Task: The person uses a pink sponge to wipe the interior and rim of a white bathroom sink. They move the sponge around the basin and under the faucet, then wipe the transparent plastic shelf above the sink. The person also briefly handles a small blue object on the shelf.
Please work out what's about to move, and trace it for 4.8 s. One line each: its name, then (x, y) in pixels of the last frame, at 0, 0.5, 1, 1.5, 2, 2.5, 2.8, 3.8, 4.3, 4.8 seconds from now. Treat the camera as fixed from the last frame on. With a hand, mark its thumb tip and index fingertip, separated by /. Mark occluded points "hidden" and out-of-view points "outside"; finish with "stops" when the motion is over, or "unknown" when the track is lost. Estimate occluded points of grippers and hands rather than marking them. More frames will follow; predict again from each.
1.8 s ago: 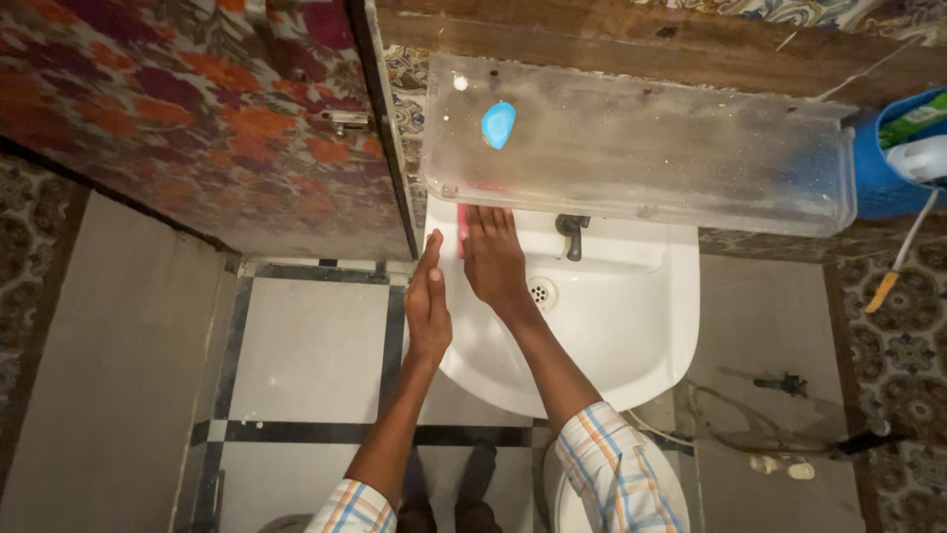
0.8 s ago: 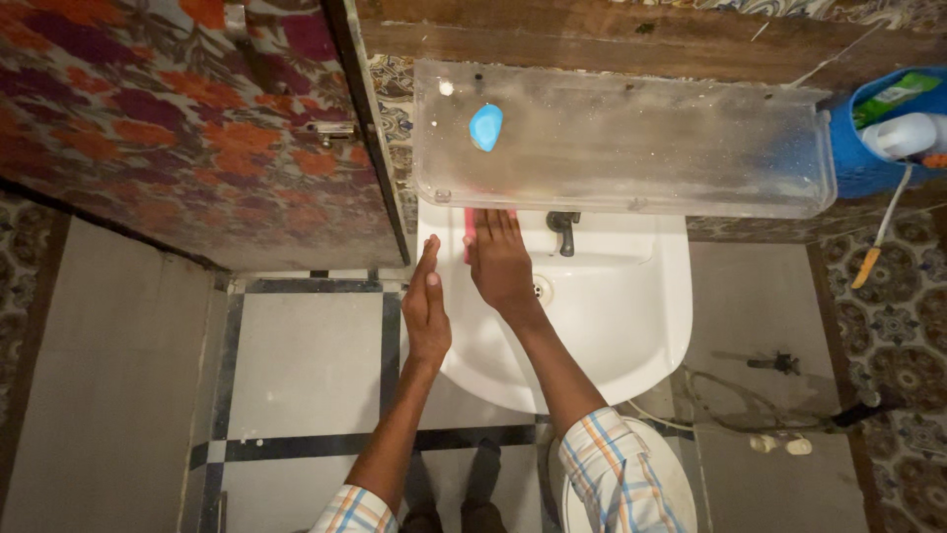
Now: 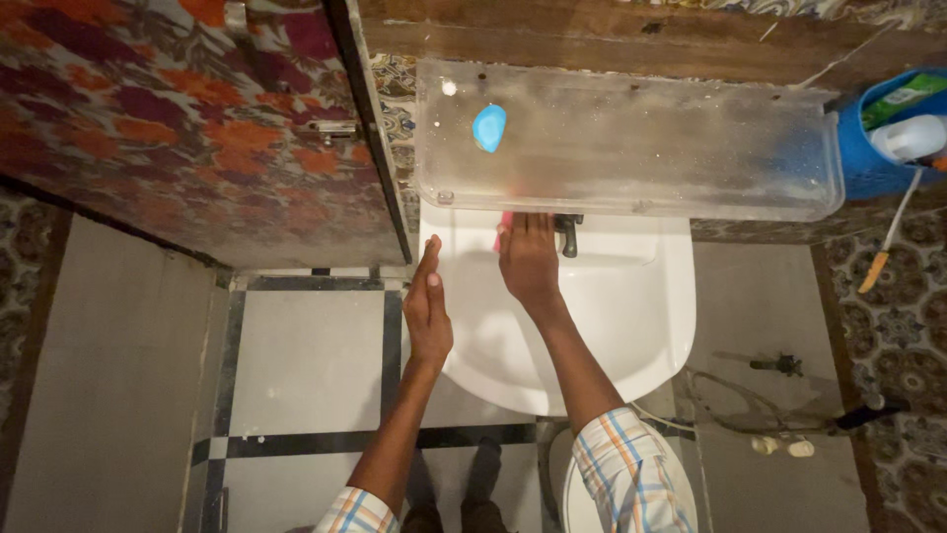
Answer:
pink sponge: (521, 231) (477, 235) (473, 237) (469, 228) (448, 223) (444, 231) (436, 237) (421, 301) (422, 330) (418, 271)
left hand: (432, 272)/(432, 240) (432, 273)/(433, 241) (429, 274)/(430, 241) (427, 272)/(430, 240) (388, 276)/(397, 238) (341, 295)/(361, 260) (333, 296)/(351, 259) (306, 310)/(340, 279) (304, 328)/(340, 298) (287, 308)/(320, 275)
right hand: (503, 230)/(521, 199) (463, 246)/(470, 208) (457, 245)/(462, 207) (452, 239)/(458, 201) (431, 235)/(437, 196) (423, 239)/(432, 203) (421, 239)/(427, 201) (409, 308)/(421, 268) (405, 349)/(422, 307) (395, 288)/(411, 244)

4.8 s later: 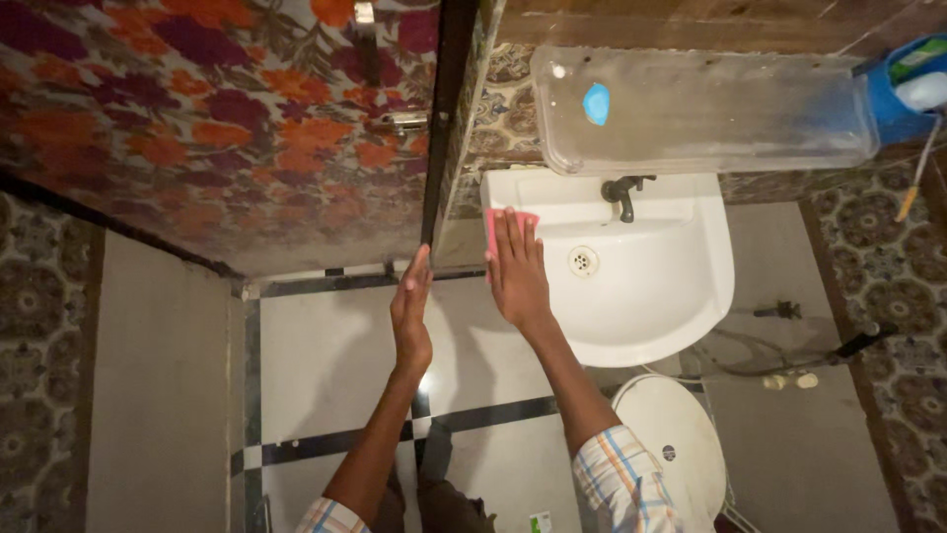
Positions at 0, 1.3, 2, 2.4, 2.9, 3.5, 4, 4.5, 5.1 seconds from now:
pink sponge: (511, 238) (515, 251) (516, 260) (514, 229) (514, 193) (512, 208) (515, 258) (521, 304) (510, 231)
left hand: (407, 280)/(420, 250) (383, 280)/(401, 250) (386, 279)/(405, 251) (386, 268)/(405, 240) (384, 248)/(403, 220) (381, 259)/(400, 231) (393, 289)/(415, 258) (400, 323)/(425, 289) (387, 295)/(407, 263)
right hand: (490, 256)/(501, 214) (497, 265)/(510, 227) (495, 278)/(511, 239) (492, 245)/(509, 206) (490, 210)/(508, 171) (490, 224)/(506, 188) (496, 275)/(513, 236) (502, 320)/(522, 282) (486, 247)/(504, 207)

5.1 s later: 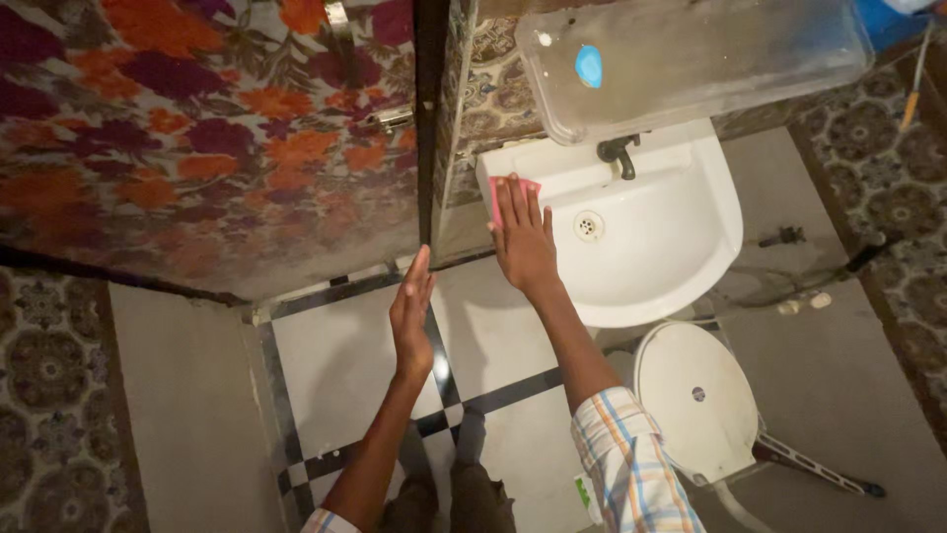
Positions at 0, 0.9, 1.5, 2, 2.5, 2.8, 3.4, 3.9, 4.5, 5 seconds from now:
pink sponge: (513, 204) (514, 190) (536, 264) (564, 317) (604, 338) (632, 338) (632, 326) (678, 322) (669, 320) (626, 330)
left hand: (408, 285)/(420, 251) (427, 284)/(433, 249) (445, 309)/(460, 276) (477, 318)/(494, 286) (530, 334)/(542, 304) (559, 335)/(566, 304) (593, 315)/(596, 289) (607, 319)/(607, 292) (609, 318)/(610, 291) (603, 312)/(602, 288)
right hand: (493, 224)/(504, 182) (490, 214)/(501, 171) (513, 280)/(533, 241) (537, 328)/(566, 296) (590, 349)/(606, 318) (624, 345)/(633, 319) (614, 337)/(628, 312) (668, 337)/(673, 313) (658, 333)/(661, 309) (611, 341)/(620, 314)

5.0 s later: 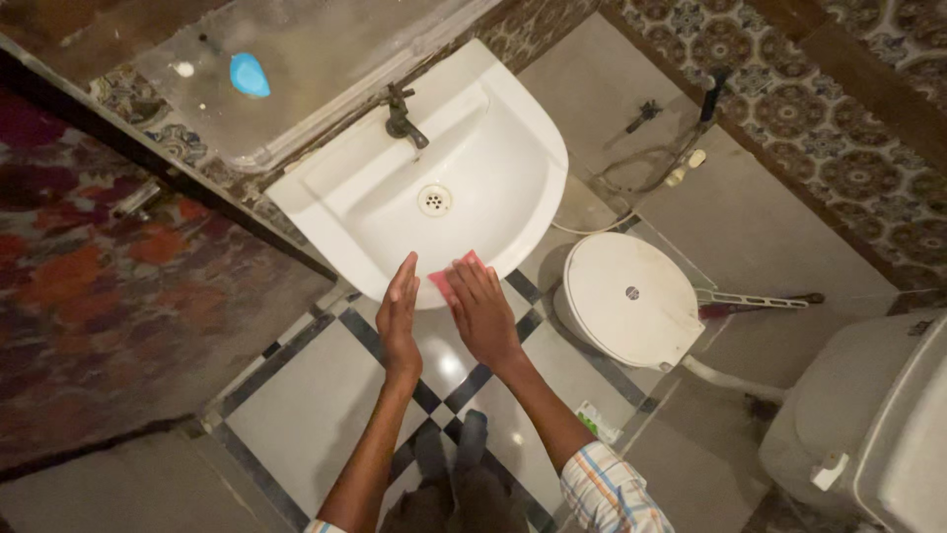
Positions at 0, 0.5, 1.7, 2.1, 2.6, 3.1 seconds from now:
pink sponge: (462, 280) (500, 260) (545, 201) (522, 240) (535, 221) (561, 179)
left hand: (393, 290)/(407, 258) (407, 281)/(423, 252) (430, 249)/(446, 226) (434, 242)/(451, 225) (457, 223)/(468, 206) (483, 187)/(488, 172)
right hand: (452, 298)/(449, 268) (492, 280)/(494, 249) (525, 211)/(548, 180) (504, 247)/(526, 217) (518, 231)/(538, 200) (546, 190)/(560, 158)

